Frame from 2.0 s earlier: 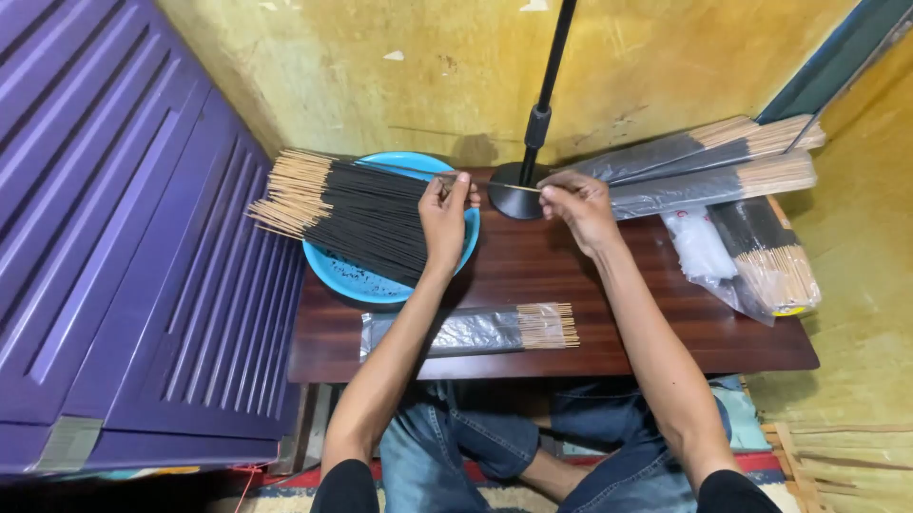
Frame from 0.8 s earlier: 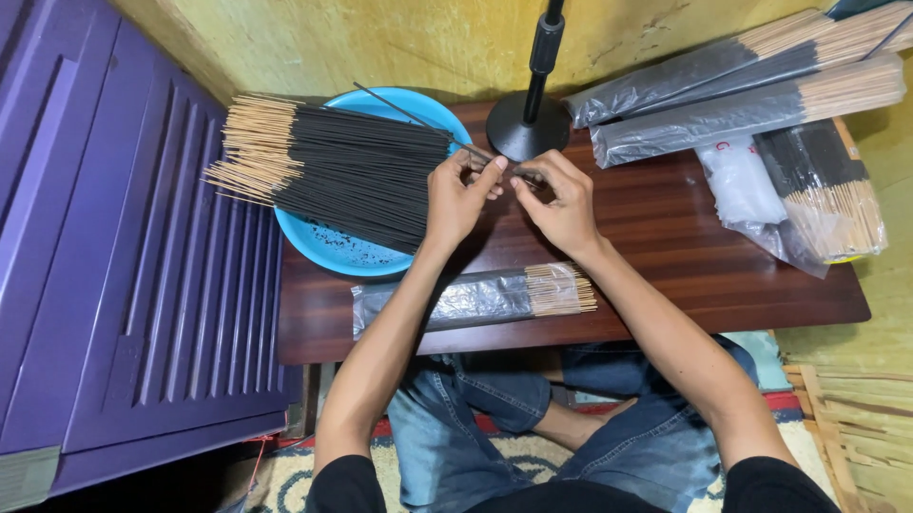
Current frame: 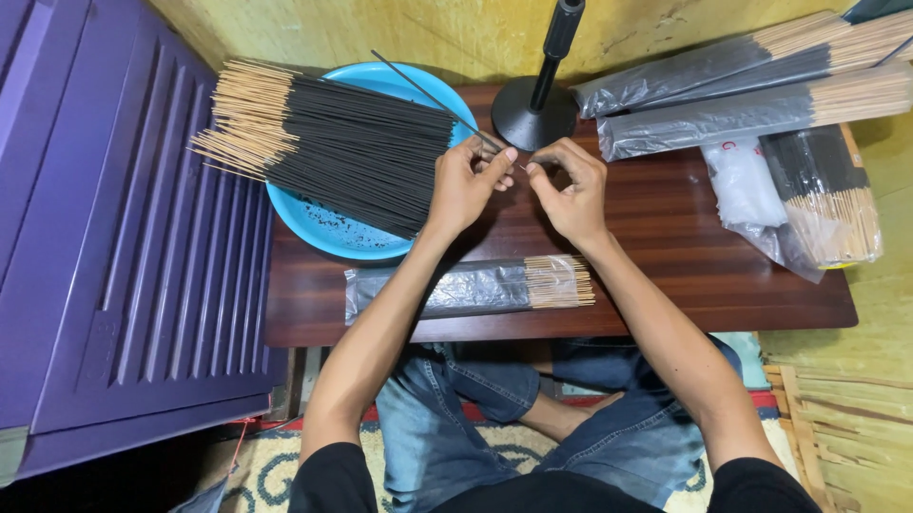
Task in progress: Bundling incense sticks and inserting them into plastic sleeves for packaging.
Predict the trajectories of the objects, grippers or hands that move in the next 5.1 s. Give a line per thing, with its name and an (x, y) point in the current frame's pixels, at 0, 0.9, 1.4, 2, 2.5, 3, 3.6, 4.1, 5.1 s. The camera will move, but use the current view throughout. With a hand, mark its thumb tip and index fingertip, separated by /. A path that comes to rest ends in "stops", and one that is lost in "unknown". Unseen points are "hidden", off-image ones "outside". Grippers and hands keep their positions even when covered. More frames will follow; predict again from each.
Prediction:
black incense stick with bamboo end: (469, 127) (460, 121) (472, 119) (502, 147) (500, 153) (516, 180) (517, 207) (529, 245) (541, 275)
left hand: (513, 153)/(503, 166) (502, 144)/(501, 147) (512, 150)/(508, 157) (514, 152)/(514, 168) (511, 151)/(516, 162) (517, 157)/(516, 171) (507, 145)/(508, 165) (501, 142)/(512, 165) (520, 158)/(529, 175)
right hand: (531, 163)/(529, 168) (521, 138)/(520, 140) (522, 180)/(520, 183) (521, 193)/(522, 196) (520, 196)/(522, 205) (523, 211)/(519, 214) (525, 239)/(521, 241) (524, 234)/(519, 239) (522, 224)/(519, 230)

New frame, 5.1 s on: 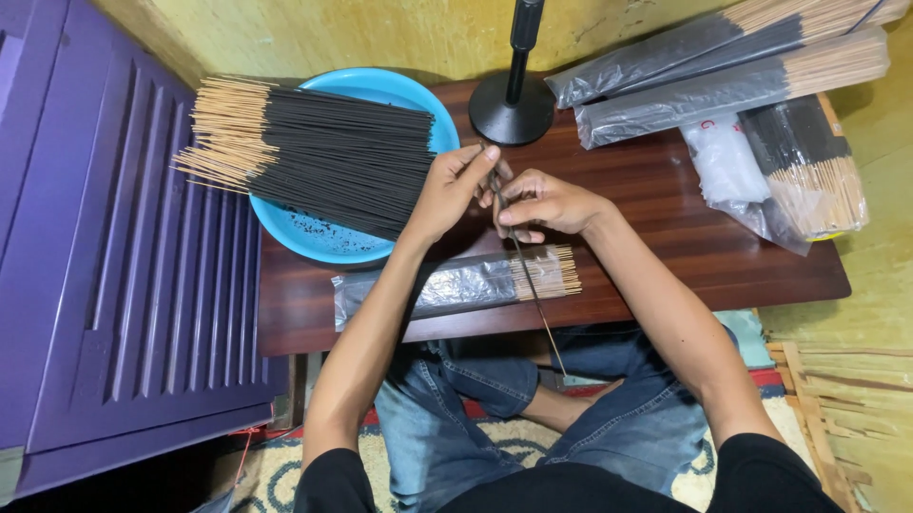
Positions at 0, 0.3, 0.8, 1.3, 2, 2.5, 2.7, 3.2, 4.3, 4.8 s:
black incense stick with bamboo end: (524, 265) (522, 191) (575, 118) (542, 138) (568, 139) (551, 141) (551, 145) (556, 146) (558, 150) (555, 139)
left hand: (493, 151)/(504, 167) (518, 174)/(519, 164) (519, 175)/(519, 180) (510, 178)/(518, 176) (503, 188)/(510, 186) (507, 186)/(513, 182) stops
right hand: (501, 217)/(498, 223) (550, 125)/(543, 135) (522, 150)/(519, 150) (529, 140)/(523, 148) (655, 76)/(610, 97) (524, 153)/(517, 150) (591, 98)/(573, 112) (656, 71)/(614, 83) (664, 71)/(624, 89) (552, 128)/(546, 140)

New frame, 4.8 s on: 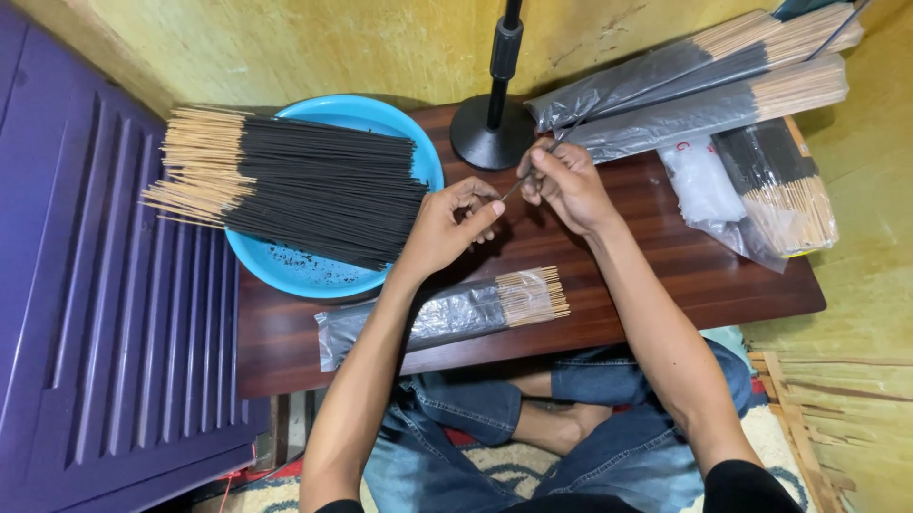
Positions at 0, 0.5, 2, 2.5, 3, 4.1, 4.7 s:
black incense stick with bamboo end: (539, 162) (551, 172) (535, 158) (576, 201) (551, 321) (533, 251) (554, 283)
left hand: (498, 208)/(499, 201) (504, 213)/(503, 209) (490, 196)/(491, 186) (520, 246)/(515, 233) (548, 286)/(552, 271) (540, 251)/(534, 243) (459, 285)/(458, 278)
right hand: (536, 151)/(531, 163) (651, 95)/(626, 110) (499, 181)/(494, 174) (683, 137)/(665, 142) (682, 166)/(665, 179) (628, 285)/(625, 275) (653, 289)/(651, 284)

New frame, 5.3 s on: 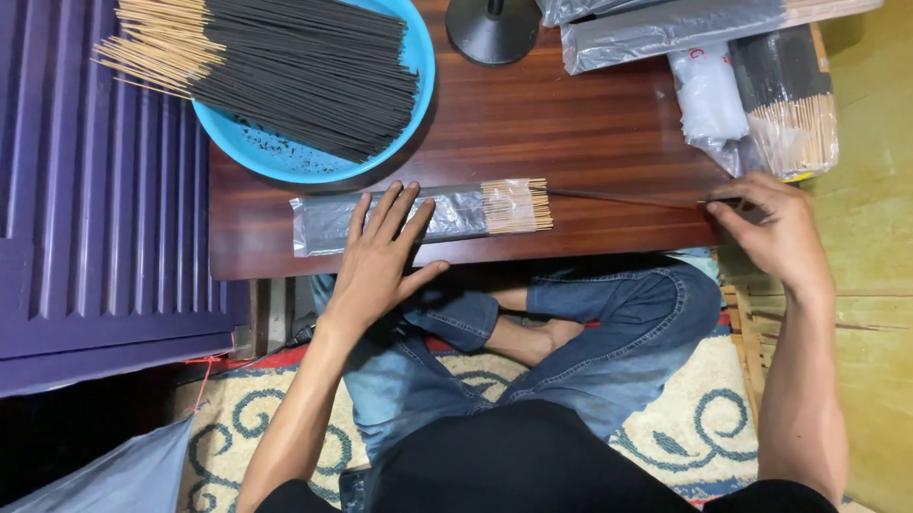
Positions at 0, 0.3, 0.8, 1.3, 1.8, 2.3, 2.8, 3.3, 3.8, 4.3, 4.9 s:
black incense stick with bamboo end: (628, 200) (620, 195) (614, 194) (603, 203) (561, 199) (511, 204) (508, 211) (500, 215) (466, 215) hidden hidden
right hand: (715, 211)/(715, 193) (711, 203)/(708, 190) (702, 200)/(701, 188) (694, 204)/(689, 192) (640, 198)/(635, 186) (594, 197)/(592, 192) (638, 202)/(636, 196) (623, 200)/(625, 188) (590, 200)/(589, 189) (562, 199)/(554, 187) (527, 186)/(524, 178)

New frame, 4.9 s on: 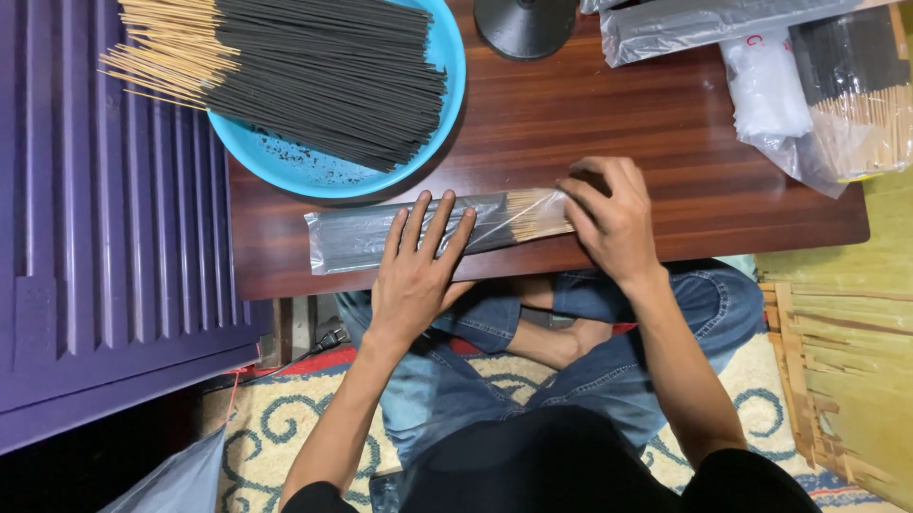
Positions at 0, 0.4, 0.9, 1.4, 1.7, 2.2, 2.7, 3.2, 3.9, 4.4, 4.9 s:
left hand: (473, 277)/(474, 210) (470, 276)/(474, 208) (473, 277)/(474, 208) (476, 276)/(473, 207) (477, 276)/(473, 206) (481, 275)/(469, 204) (483, 283)/(468, 203) (484, 284)/(468, 203) (479, 282)/(465, 201) (474, 281)/(455, 202) (400, 291)/(343, 220)
right hand: (562, 192)/(560, 184) (544, 218)/(545, 197) (616, 180)/(611, 166) (611, 188)/(594, 177) (638, 192)/(619, 181) (626, 204)/(610, 192) (600, 190)/(592, 163) (590, 184)/(575, 166) (613, 203)/(598, 183) (477, 269)/(478, 198) (462, 236)/(463, 192)

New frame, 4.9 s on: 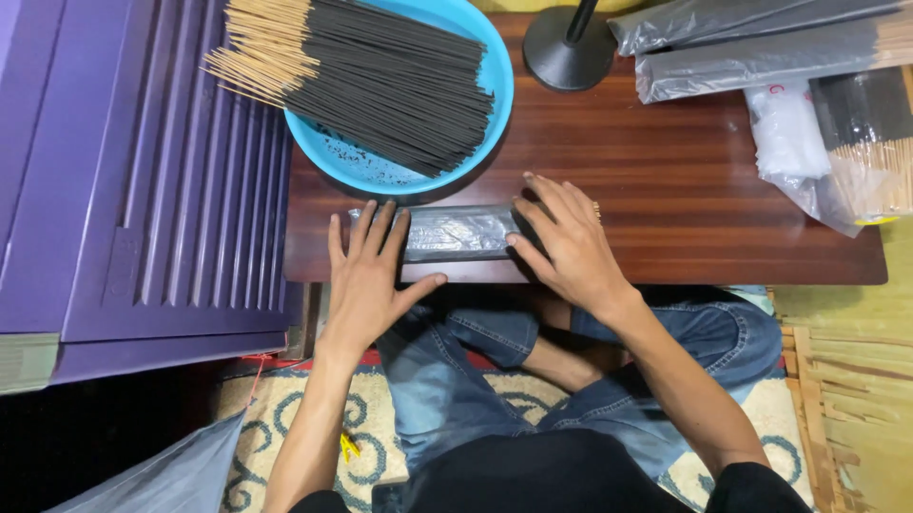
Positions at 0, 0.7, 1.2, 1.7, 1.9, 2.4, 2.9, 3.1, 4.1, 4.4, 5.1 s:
black incense stick with bamboo end: hidden hidden (306, 38) (522, 22) (575, 33) outside (503, 30) (488, 17) (525, 51) (520, 64) (533, 49)
left hand: (446, 281)/(407, 214) (236, 62)/(244, 75) (288, 11)/(280, 13) (533, 13)/(530, 2) (582, 39)/(581, 23) (597, 76)/(598, 55) (539, 33)/(536, 32) (556, 52)/(549, 52) (498, 8)/(507, 30) outside (565, 77)/(562, 69)
right hand: (509, 238)/(515, 200) (511, 191)/(510, 175) (556, 168)/(549, 152) (616, 41)/(604, 19) outside outside (588, 66)/(591, 50) (575, 73)/(576, 62) (572, 101)/(567, 99) (588, 108)/(577, 111) (570, 109)/(566, 107)

